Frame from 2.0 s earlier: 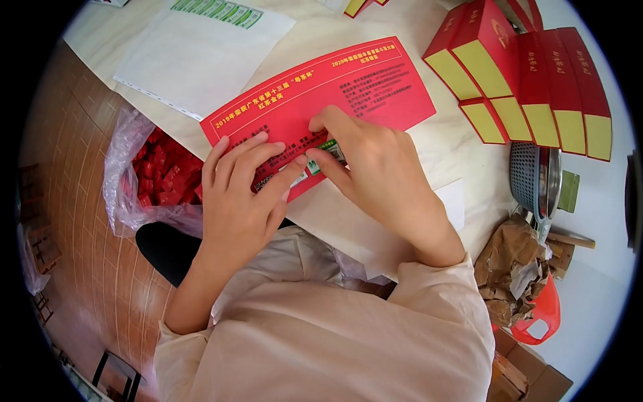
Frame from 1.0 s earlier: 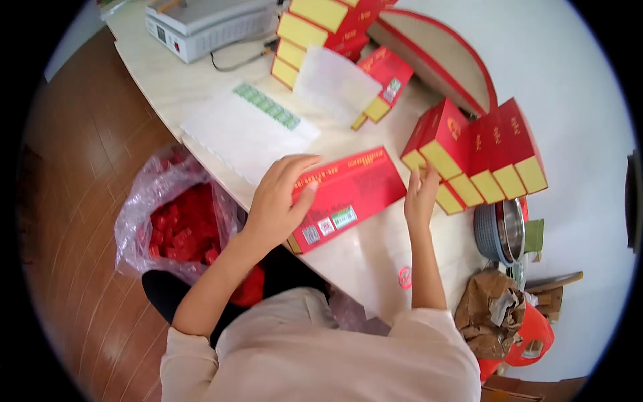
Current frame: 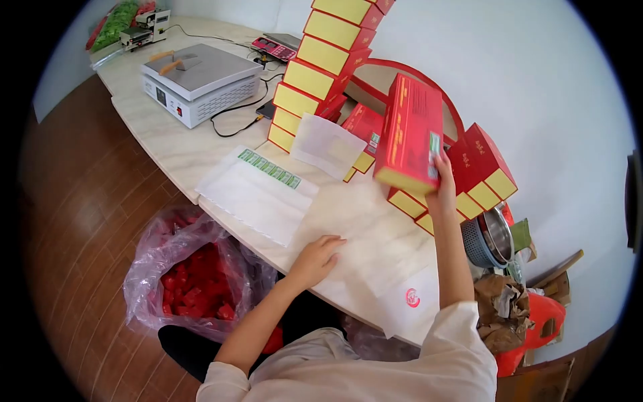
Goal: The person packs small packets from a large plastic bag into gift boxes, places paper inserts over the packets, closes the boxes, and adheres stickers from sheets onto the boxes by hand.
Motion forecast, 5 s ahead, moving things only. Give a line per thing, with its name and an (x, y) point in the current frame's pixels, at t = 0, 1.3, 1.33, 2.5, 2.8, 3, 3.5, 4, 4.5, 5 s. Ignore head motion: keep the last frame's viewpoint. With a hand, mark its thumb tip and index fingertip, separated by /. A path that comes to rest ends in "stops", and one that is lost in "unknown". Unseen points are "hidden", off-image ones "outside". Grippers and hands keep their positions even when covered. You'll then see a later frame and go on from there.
red gift box with stickers: (410, 134) (373, 123) stops
red gift box with gold logo: hidden (422, 173) (422, 173) (415, 172) (414, 170) (409, 176) (350, 228) (329, 238) (338, 239) (329, 238)
left hand: (338, 251)/(342, 237) (333, 247)/(338, 237) (333, 247)/(338, 237) (330, 242)/(335, 235) (329, 241)/(335, 234) (328, 242)/(333, 233) (292, 246)/(276, 230) (282, 267)/(264, 253) (317, 226)/(270, 184) (301, 201)/(302, 181)
right hand: (438, 157)/(436, 147) (410, 160)/(435, 163) (412, 158)/(436, 164) (413, 144)/(435, 153) (404, 152)/(431, 156) (401, 164)/(427, 154) (364, 258)/(356, 211) (379, 208)/(372, 201) (382, 233)/(377, 218) (381, 229)/(377, 209)

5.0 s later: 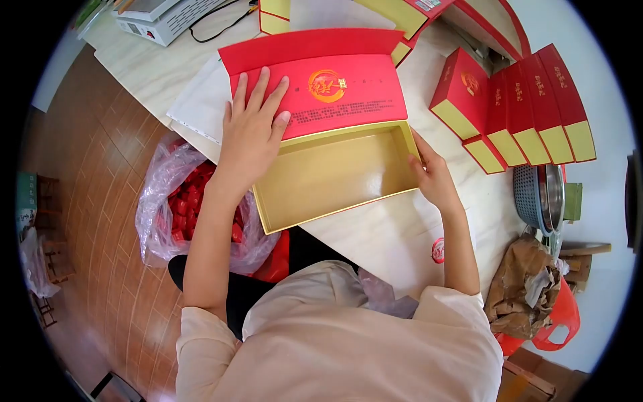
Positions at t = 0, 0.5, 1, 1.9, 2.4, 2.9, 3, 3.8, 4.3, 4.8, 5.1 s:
large clear plastic bag of red packets: (196, 203) (196, 203) (196, 203) (198, 217) (211, 202) (207, 215) (198, 212) (207, 203) (198, 217) (198, 214) (204, 209)
white paper insert with red logo: (437, 250) (437, 250) (437, 250) (437, 250) (437, 250) (437, 250) (437, 250) (466, 262) hidden hidden hidden
left hand: (283, 111)/(286, 81) (195, 167)/(202, 145) (192, 299)/(175, 294) (216, 265)/(194, 268) (222, 250)/(203, 264) (206, 269)/(204, 263) (194, 273)/(191, 262) (188, 248)/(197, 237) (204, 281)/(207, 277) (198, 272)/(199, 269) (202, 263)/(204, 263)
right hand: (412, 155)/(409, 124) (422, 154)/(423, 136) (242, 267)/(232, 262) (229, 252)/(224, 240) (242, 257)/(238, 252) (239, 265)/(231, 260) (247, 270)/(232, 269) (434, 240)/(443, 228) (218, 273)/(205, 261) (209, 175)/(227, 147) (229, 151)/(246, 144)

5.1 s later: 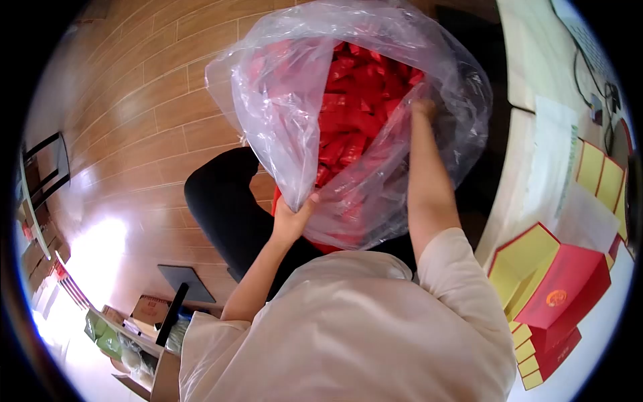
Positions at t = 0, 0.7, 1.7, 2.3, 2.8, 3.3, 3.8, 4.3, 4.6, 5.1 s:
large clear plastic bag of red packets: (352, 119) (293, 137) (296, 145) (324, 129) (312, 149) (303, 143) (306, 134) stops
left hand: (315, 197)/(310, 189) (223, 188)/(229, 176) (270, 83)/(236, 35) (246, 70)/(251, 66) (227, 97)/(213, 77) (323, 212)/(325, 206) (307, 177)/(303, 171) (304, 180)/(300, 173) (291, 173)/(296, 173) (290, 173)/(301, 172)
right hand: (419, 91)/(433, 103) (388, 170)/(386, 165) (367, 189)/(374, 192) (409, 146)/(406, 147) (397, 182)/(396, 193) (335, 161)/(342, 145) (320, 186)/(327, 186) (340, 177)/(366, 156) (334, 181)/(350, 161) (317, 203)/(299, 183)

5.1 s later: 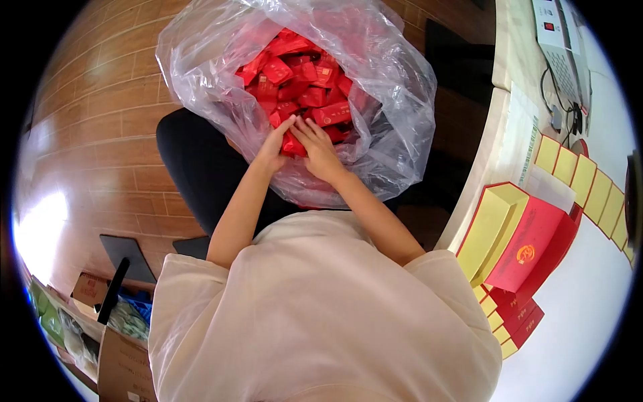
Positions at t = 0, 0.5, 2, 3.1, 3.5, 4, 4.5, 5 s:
bunch of red foil packets: (291, 139) (281, 137) (314, 151) (515, 308) (499, 292) (483, 288) (482, 279) (480, 277)
left hand: (289, 114)/(296, 118) (283, 120)/(279, 122) (323, 134)/(310, 115) (511, 299)/(534, 272) (496, 285)/(512, 261) (494, 276)/(498, 257) (492, 258)/(504, 254) (327, 137)/(330, 126)
right hand: (306, 149)/(295, 124) (314, 116)/(316, 113) (326, 148)/(326, 141) (498, 300)/(508, 289) (510, 284)/(511, 261) (503, 273)/(498, 259) (493, 265)/(498, 263) (372, 176)/(376, 171)

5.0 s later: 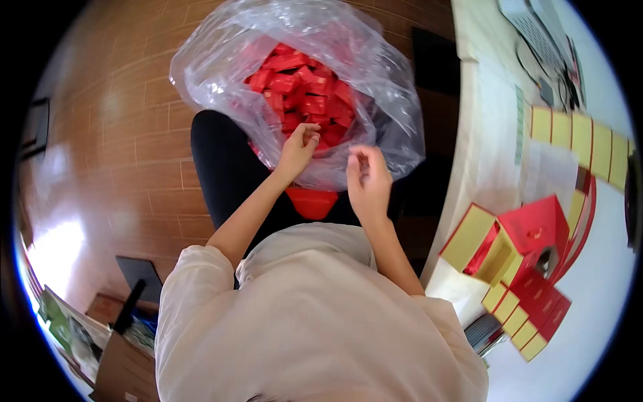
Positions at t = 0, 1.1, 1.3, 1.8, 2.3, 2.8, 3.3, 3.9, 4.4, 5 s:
bunch of red foil packets: hidden (284, 100) (292, 94) (284, 97) (262, 104) (258, 110) (265, 110) (267, 112) (280, 108) (470, 248)
left hand: (317, 138)/(319, 128) (276, 113)/(268, 112) (267, 110)/(267, 111) (275, 102)/(265, 107) (259, 95)/(279, 99) (268, 95)/(264, 104) (276, 96)/(263, 107) (273, 96)/(262, 109) (279, 94)/(280, 92) (456, 222)/(465, 159)
right hand: (353, 158)/(355, 153) (293, 92)/(297, 84) (311, 97)/(309, 88) (308, 92)/(298, 78) (278, 93)/(277, 94) (285, 69)/(290, 64) (304, 93)/(303, 92) (306, 90)/(311, 66) (318, 99)/(300, 107) (467, 213)/(487, 177)

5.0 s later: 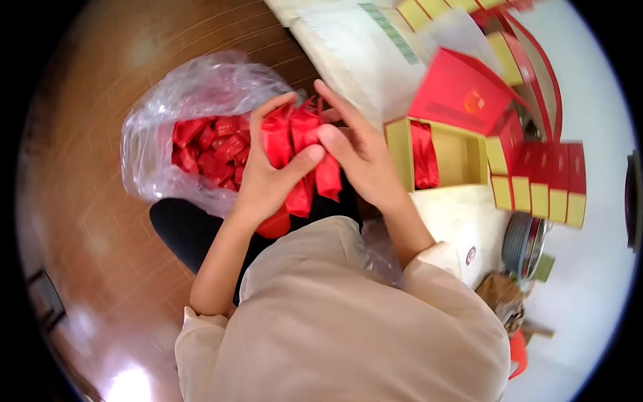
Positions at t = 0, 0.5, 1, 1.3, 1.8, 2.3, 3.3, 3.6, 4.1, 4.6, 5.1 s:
bunch of red foil packets: (301, 156) (498, 156) (475, 158) (469, 158) (455, 162) (420, 139) hidden hidden hidden hidden hidden
bunch of red foil packets: hidden hidden hidden hidden hidden hidden (196, 153) (182, 148) (183, 153) (180, 168) (180, 170)
left hand: (318, 148)/(286, 97) (503, 154)/(488, 113) (464, 143)/(449, 127) (461, 141)/(448, 128) (444, 137)/(451, 122) (261, 154)/(262, 148) (162, 170)/(165, 165) (183, 163)/(162, 161) (184, 159)/(161, 153) (173, 155)/(166, 160) (173, 156)/(170, 163)
right hand: (321, 132)/(322, 91) (508, 137)/(497, 121) (472, 132)/(452, 128) (465, 132)/(449, 129) (449, 136)/(454, 133) (425, 157)/(432, 159) (187, 157)/(197, 146) (177, 159)/(183, 140) (196, 146)/(200, 136) (189, 163)/(190, 174) (245, 129)/(237, 115)

